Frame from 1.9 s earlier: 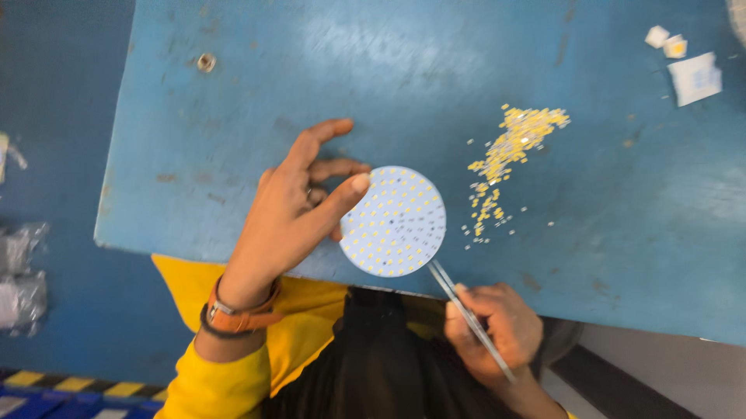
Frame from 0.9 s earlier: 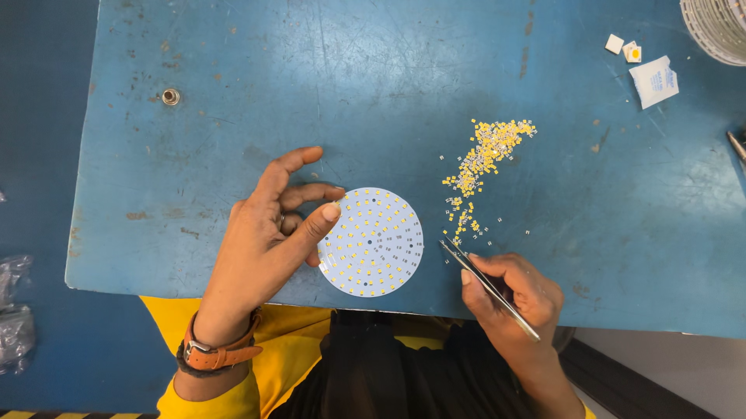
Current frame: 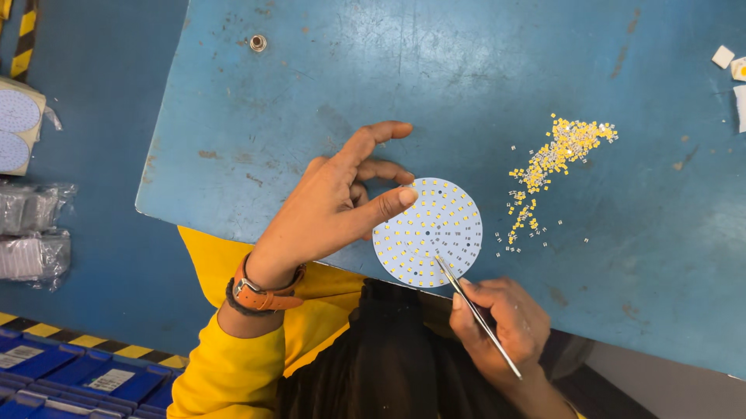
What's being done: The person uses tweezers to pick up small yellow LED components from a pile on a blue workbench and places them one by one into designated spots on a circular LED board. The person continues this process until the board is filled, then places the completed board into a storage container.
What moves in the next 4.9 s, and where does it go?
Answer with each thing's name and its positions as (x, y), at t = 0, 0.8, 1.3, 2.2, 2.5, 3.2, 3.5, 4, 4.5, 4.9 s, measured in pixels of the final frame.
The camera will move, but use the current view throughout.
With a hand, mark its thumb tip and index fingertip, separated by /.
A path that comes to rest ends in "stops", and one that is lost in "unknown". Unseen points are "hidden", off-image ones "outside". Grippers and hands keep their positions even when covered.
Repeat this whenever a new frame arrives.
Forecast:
metal tweezers: (478, 317) (548, 274) (539, 280) (541, 277) (542, 276) (486, 296) (474, 301) (557, 276) (543, 266) (552, 272)
right hand: (456, 290)/(470, 286) (527, 247)/(541, 242) (511, 258)/(528, 247) (517, 255)/(533, 245) (520, 254)/(535, 245) (460, 281)/(472, 266) (448, 282)/(463, 270) (528, 248)/(542, 242) stops

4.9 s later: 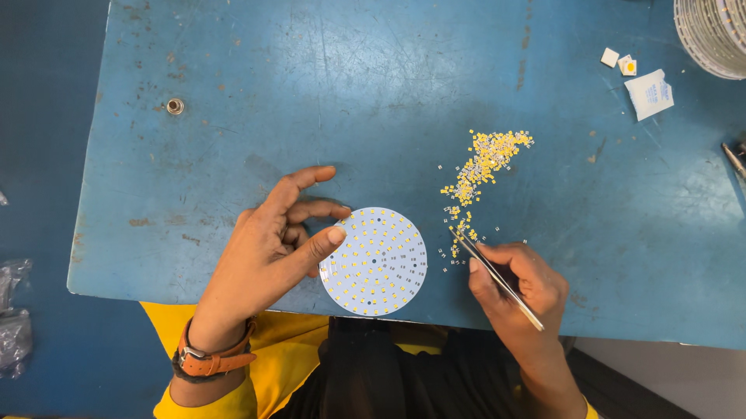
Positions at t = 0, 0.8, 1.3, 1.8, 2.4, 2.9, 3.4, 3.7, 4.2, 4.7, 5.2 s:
metal tweezers: (499, 279) (494, 281) (490, 295) (474, 289) (469, 282) (547, 291) (536, 279) (526, 279) (525, 280) (476, 314) (467, 323)
round white LED board: (373, 261) (373, 261) (372, 261) (373, 273) (376, 283) (384, 279) stops
tiny yellow LED chip: hidden (445, 240) (431, 252) (403, 271) (401, 273) hidden hidden hidden hidden hidden hidden
tiny yellow LED chip: hidden hidden hidden hidden hidden hidden hidden hidden (472, 237) (411, 282) hidden
left hand: (342, 231)/(327, 175) (342, 233)/(327, 175) (339, 235)/(327, 174) (360, 255)/(347, 179) (367, 256)/(362, 186) (358, 253)/(357, 188) (357, 248)/(351, 190) (356, 250)/(349, 190) (357, 249)/(351, 189) (364, 248)/(357, 187) (365, 247)/(358, 185)
right hand: (471, 259)/(484, 247) (466, 265)/(478, 251) (459, 280)/(465, 268) (447, 295)/(448, 274) (445, 291)/(439, 270) (519, 274)/(524, 265) (511, 260)/(520, 252) (498, 267)/(510, 252) (499, 267)/(508, 252) (446, 312)/(453, 294) (440, 315)/(448, 298)

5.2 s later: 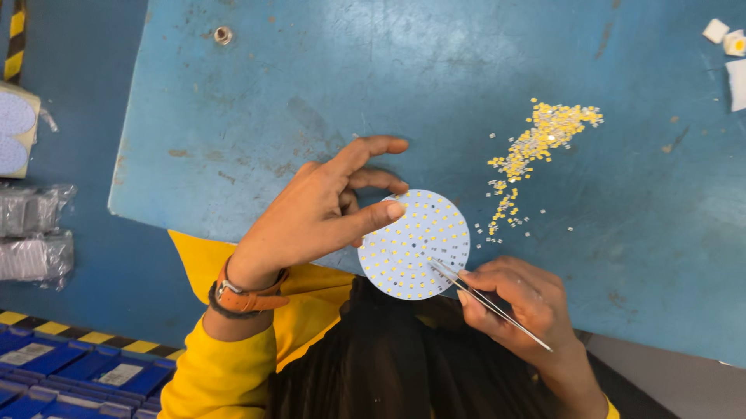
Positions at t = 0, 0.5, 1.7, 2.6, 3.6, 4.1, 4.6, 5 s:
metal tweezers: (491, 305) (541, 288) (479, 325) (537, 283) (551, 283) (516, 314) (559, 278) (545, 290)
tiny yellow LED chip: hidden hidden hidden hidden (505, 224) (451, 271) hidden hidden
right hand: (463, 293)/(475, 277) (512, 270)/(526, 258) (454, 304)/(469, 294) (509, 266)/(525, 252) (524, 262)/(538, 250) (485, 306)/(493, 287) (526, 260)/(537, 250) (516, 277)/(529, 260)

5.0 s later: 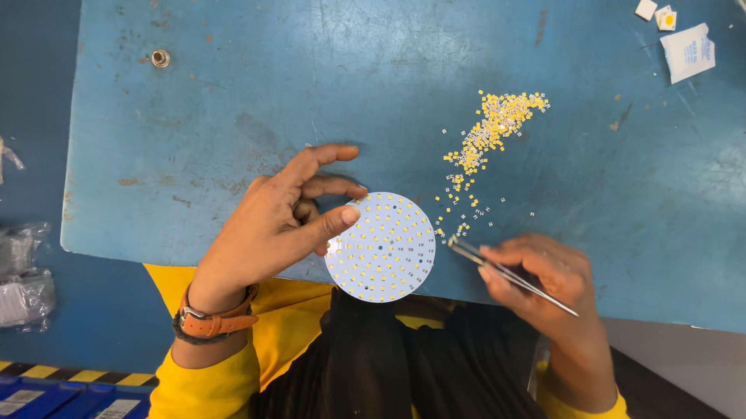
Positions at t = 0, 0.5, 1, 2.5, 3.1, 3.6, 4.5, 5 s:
metal tweezers: (513, 277) (501, 275) (501, 274) (500, 306) (496, 306) (475, 331) (513, 292) (511, 290)
tiny yellow LED chip: hidden hidden hidden (450, 250) (446, 253) (422, 280) hidden hidden
right hand: (484, 268)/(495, 250) (469, 263)/(482, 247) (470, 263)/(480, 248) (473, 285)/(490, 277) (470, 289)/(486, 279) (446, 312)/(457, 301) (484, 271)/(499, 264) (483, 271)/(497, 261)

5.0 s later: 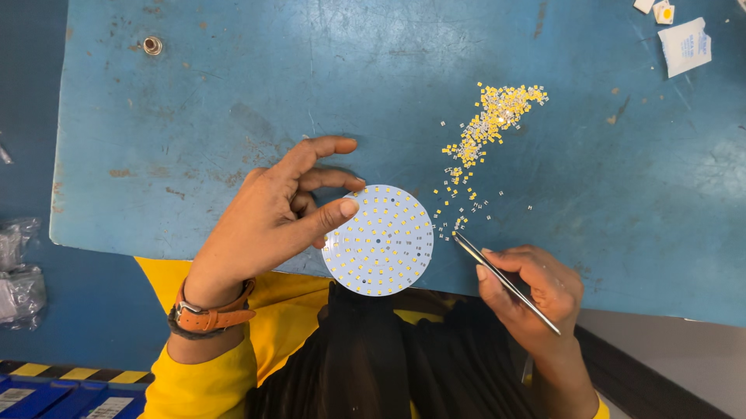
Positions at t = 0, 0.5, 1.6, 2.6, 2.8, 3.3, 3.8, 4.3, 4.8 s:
metal tweezers: (507, 284) (460, 336) (512, 272) (541, 274) (536, 276) (502, 295) (518, 280) (501, 248) (506, 276)
tiny yellow LED chip: hidden hidden hidden (481, 230) (480, 231) (435, 262) hidden hidden hidden
tiny yellow LED chip: hidden hidden hidden hidden hidden hidden hidden (447, 202) (436, 248)
right hand: (479, 265)/(494, 256) (438, 311)/(449, 308) (485, 253)/(501, 244) (508, 256)/(519, 248) (504, 262)/(520, 249) (471, 290)/(479, 274) (485, 266)/(494, 252) (472, 237)/(485, 221) (473, 270)/(477, 252)

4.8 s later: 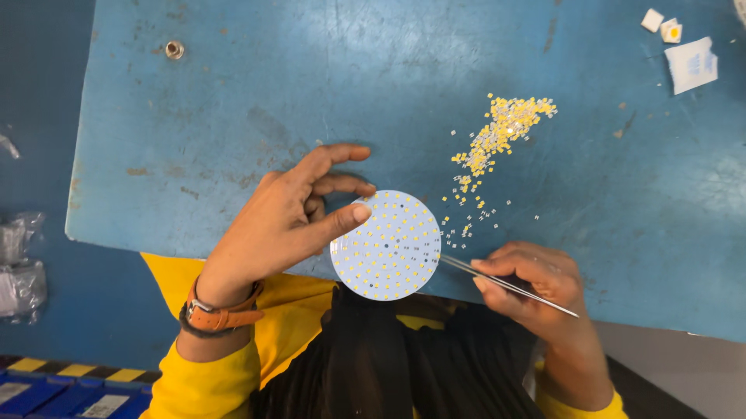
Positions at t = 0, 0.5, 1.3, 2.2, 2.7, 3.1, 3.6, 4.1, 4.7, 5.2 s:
metal tweezers: (509, 286) (505, 283) (511, 257) (488, 288) (546, 273) (524, 270) (527, 272) (485, 316) (537, 249) (517, 247)
round white LED board: (386, 244) (386, 245) (385, 245) (388, 267) (392, 264) stops
tiny yellow LED chip: hidden hidden (446, 222) (418, 265) hidden hidden hidden hidden hidden hidden
tiny yellow LED chip: hidden hidden hidden hidden hidden (464, 228) (462, 232) (421, 281) hidden hidden
left hand: (363, 212)/(360, 151) (364, 210)/(361, 151) (366, 214)/(364, 152) (389, 232)/(390, 165) (388, 228)/(389, 168) (383, 226)/(383, 166) (386, 228)/(385, 167) (389, 228)/(388, 167) (384, 226)/(386, 168) (383, 229)/(385, 170)
right hand: (477, 279)/(481, 261) (476, 283)/(478, 267) (482, 253)/(488, 236) (459, 288)/(461, 270) (512, 259)/(522, 247) (491, 261)/(505, 244) (492, 263)/(503, 248) (452, 312)/(462, 295) (511, 233)/(520, 221) (490, 238)/(501, 221)

